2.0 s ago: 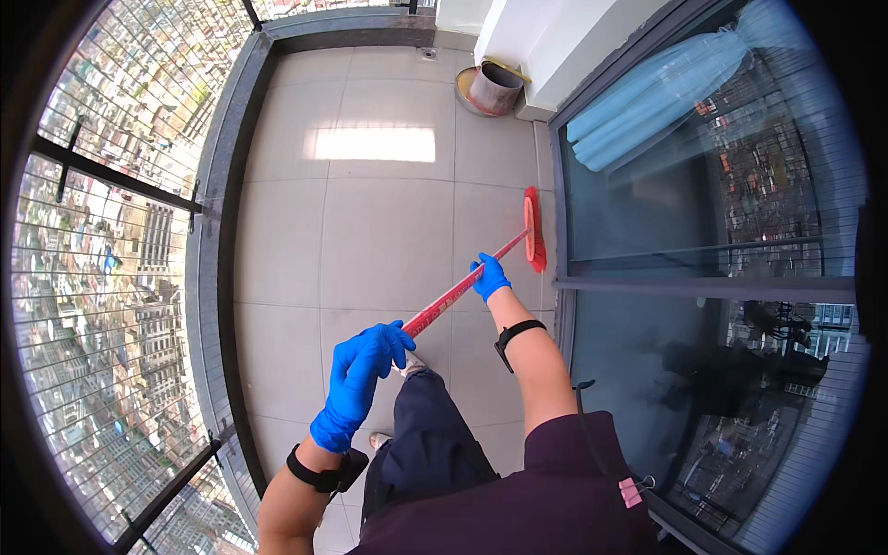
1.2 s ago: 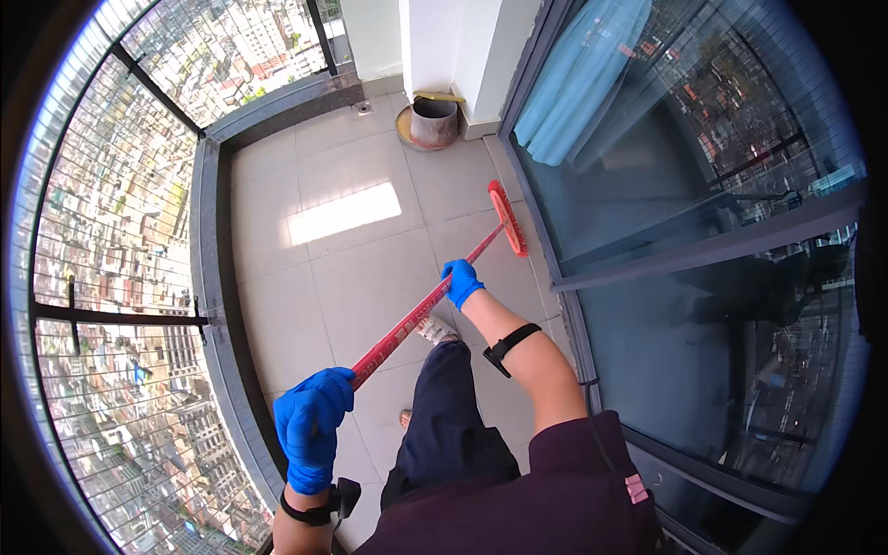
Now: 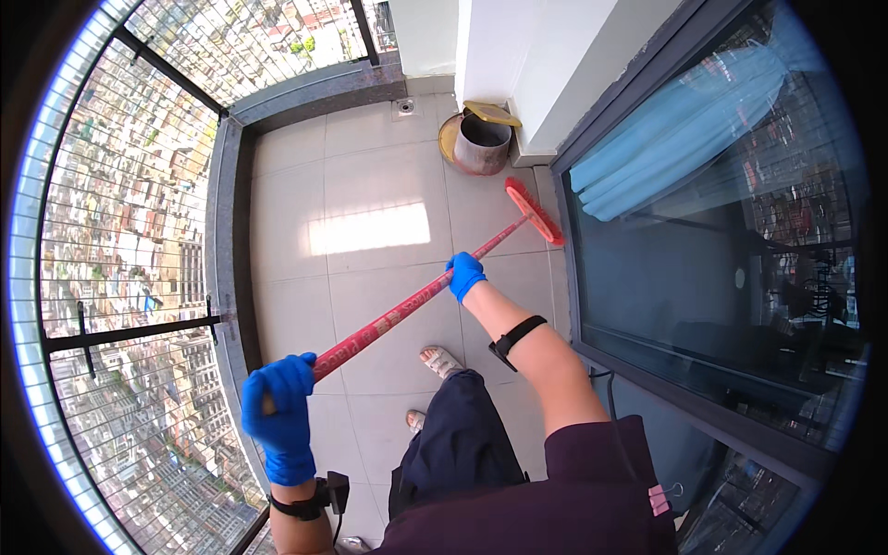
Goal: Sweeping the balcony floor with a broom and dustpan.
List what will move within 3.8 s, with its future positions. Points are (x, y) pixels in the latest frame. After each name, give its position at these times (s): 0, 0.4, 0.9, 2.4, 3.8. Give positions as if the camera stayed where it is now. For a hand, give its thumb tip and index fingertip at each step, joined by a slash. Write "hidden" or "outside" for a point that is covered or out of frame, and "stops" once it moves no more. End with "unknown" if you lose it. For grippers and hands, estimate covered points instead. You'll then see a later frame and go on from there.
red broom: (444, 280) (355, 298) (403, 314) (550, 187) (396, 127)
left hand: (292, 363)/(313, 389) (178, 429)/(205, 455) (266, 437)/(282, 453) (358, 240)/(352, 221) (274, 29)/(269, 50)
right hand: (469, 248)/(468, 250) (356, 288)/(353, 290) (420, 293)/(419, 295) (538, 178)/(541, 177) (432, 183)/(431, 181)

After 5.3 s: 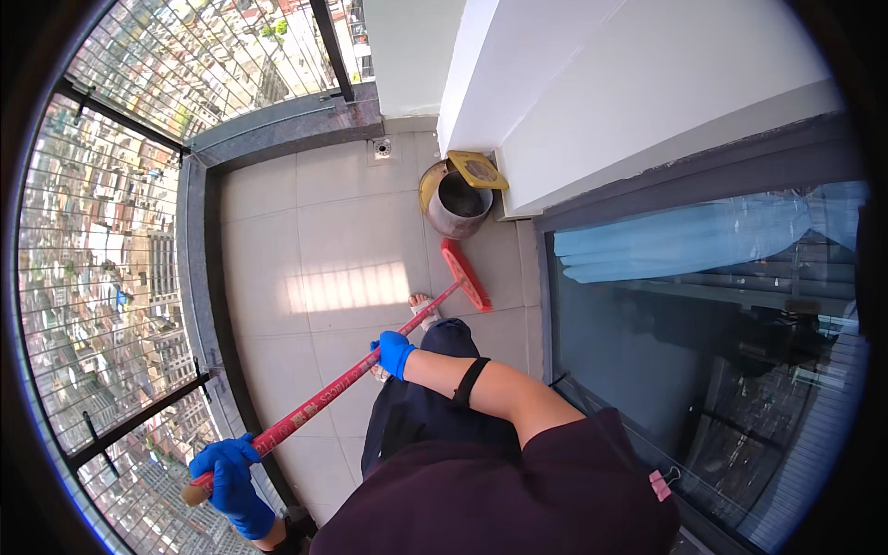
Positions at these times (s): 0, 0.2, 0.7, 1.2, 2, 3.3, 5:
red broom: (377, 354) (399, 358) (301, 376) (244, 396) (290, 474) outside outside
left hand: (225, 450)/(239, 462) (258, 463)/(267, 470) (165, 541)/(187, 532) (162, 536)/(185, 551) outside outside outside
right hand: (385, 330)/(384, 333) (401, 327)/(399, 327) (325, 336)/(324, 336) (260, 383)/(260, 385) (304, 438)/(308, 440) (283, 520)/(287, 525) (336, 527)/(337, 531)

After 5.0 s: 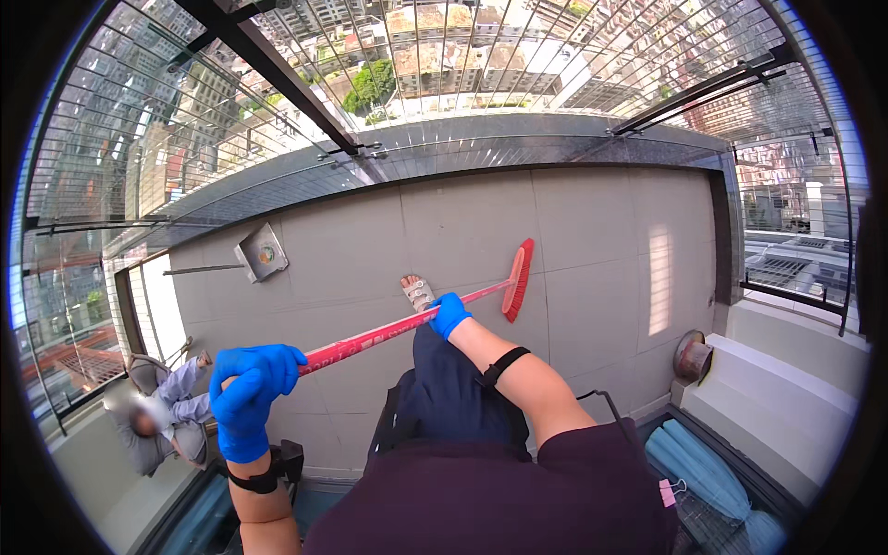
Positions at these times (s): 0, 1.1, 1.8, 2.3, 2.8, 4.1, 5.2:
red broom: (430, 315) (323, 287) (394, 355) (332, 344) (304, 288) (396, 303) (395, 368)
long-handled metal dustpan: (259, 254) (259, 254) (238, 269) (243, 274) (231, 329) (283, 332) (276, 331)
left hand: (255, 387)/(257, 404) (82, 356)/(94, 322) (185, 276)/(183, 277) (197, 348)/(205, 346) (214, 422)/(219, 418) (246, 408)/(254, 407) (241, 399)/(248, 399)
right hand: (431, 294)/(427, 297) (321, 264)/(323, 267) (426, 411)/(420, 404) (341, 370)/(350, 362) (306, 300)/(312, 290) (403, 321)/(408, 322) (405, 382)/(406, 382)

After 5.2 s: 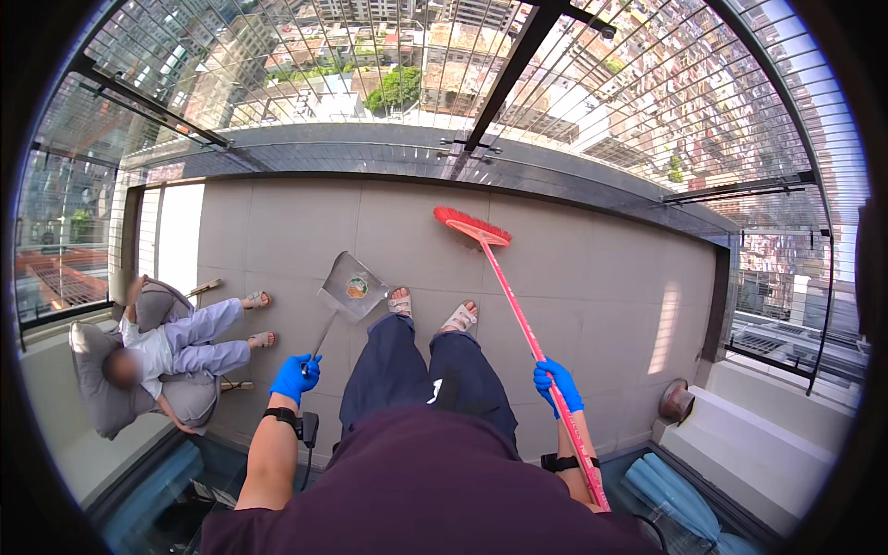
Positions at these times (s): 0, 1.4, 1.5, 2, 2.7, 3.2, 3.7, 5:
red broom: (534, 344) (566, 300) (556, 317) (510, 354) (507, 349) (474, 309) (447, 320) (500, 358)
long-handled metal dustpan: (351, 289) (399, 255) (410, 243) (407, 212) (361, 205) (377, 217) (377, 216) (424, 220)
left hand: (309, 352)/(318, 354) (336, 319)/(349, 321) (339, 298)/(351, 301) (337, 219)/(344, 225) (292, 223)/(299, 229) (344, 208)/(343, 209) (336, 218)/(343, 222) (390, 212)/(390, 215)
right hand: (542, 357)/(542, 358) (567, 314)/(567, 314) (559, 333)/(559, 333) (515, 378)/(509, 374) (501, 374)/(499, 373) (463, 330)/(463, 331) (448, 352)/(446, 350) (492, 382)/(489, 381)

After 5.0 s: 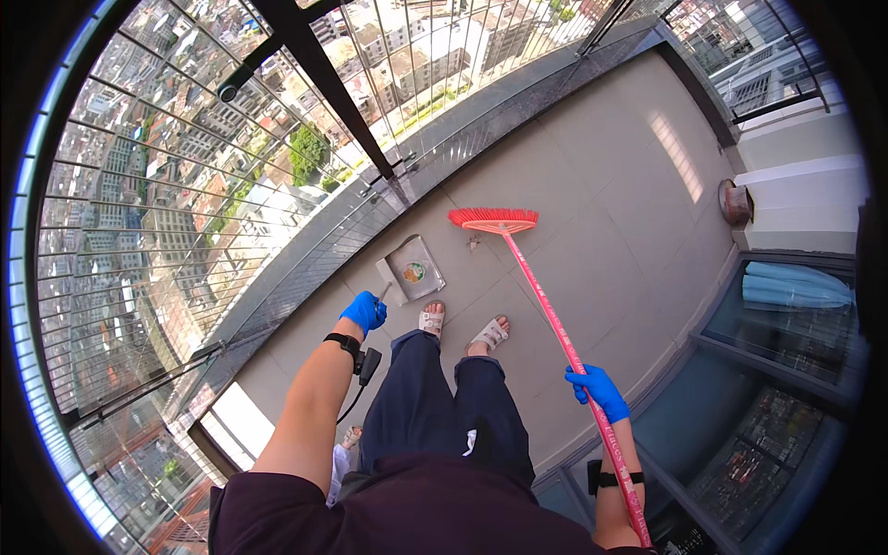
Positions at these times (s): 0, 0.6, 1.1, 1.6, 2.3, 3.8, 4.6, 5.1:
red broom: (565, 340) (499, 368) (487, 375) (500, 384) (487, 382) (554, 331) (443, 424) (448, 416)
long-handled metal dustpan: (409, 272) (417, 267) (414, 267) (414, 270) (400, 272) (365, 341) (357, 362) (352, 366)
left hand: (378, 292)/(380, 295) (394, 256)/(390, 262) (388, 259)/(382, 260) (368, 276)/(363, 277) (366, 273)/(360, 273) (330, 409)/(338, 408) (334, 388)/(331, 390) (322, 396)/(328, 397)
right hand: (572, 367)/(571, 365) (528, 411)/(519, 407) (522, 427)/(512, 423) (532, 431)/(522, 425) (512, 423)/(503, 419) (569, 354)/(563, 354) (472, 445)/(465, 443) (486, 440)/(479, 436)

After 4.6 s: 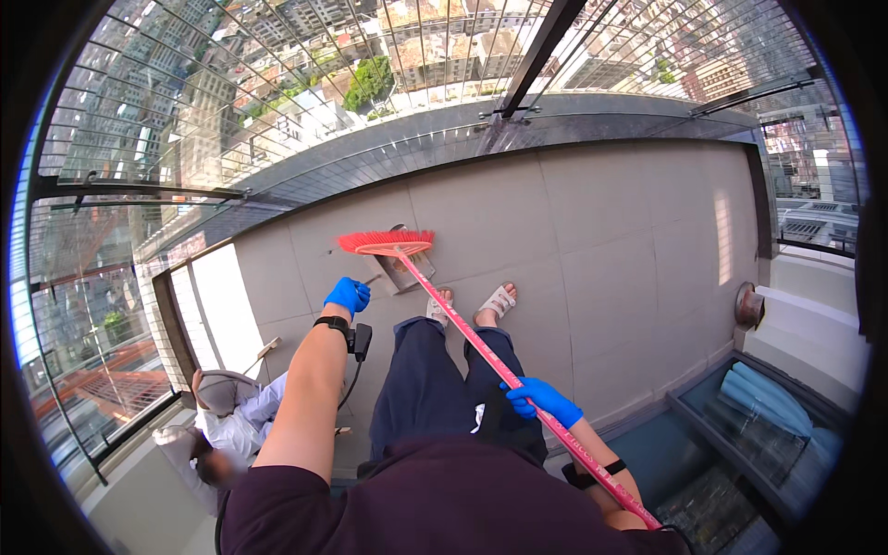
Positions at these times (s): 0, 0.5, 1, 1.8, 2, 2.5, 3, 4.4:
red broom: (488, 355) (500, 347) (474, 355) (619, 383) (636, 383) (620, 349) (632, 307) (630, 275)
long-handled metal dustpan: (400, 265) (393, 266) (370, 264) (460, 228) (484, 222) (492, 212) (494, 208) (500, 196)
left hand: (360, 281)/(357, 281) (343, 284)/(350, 287) (327, 278)/(334, 281) (399, 237)/(404, 245) (428, 225)/(433, 233) (465, 208)/(466, 209) (494, 222)/(491, 225) (515, 225)/(507, 226)
right hand: (510, 388)/(501, 383) (531, 384)/(523, 379) (502, 387)/(494, 383) (618, 420)/(613, 413) (635, 428)/(629, 419) (633, 379)/(627, 373) (644, 341)/(640, 336) (640, 300)/(640, 299)

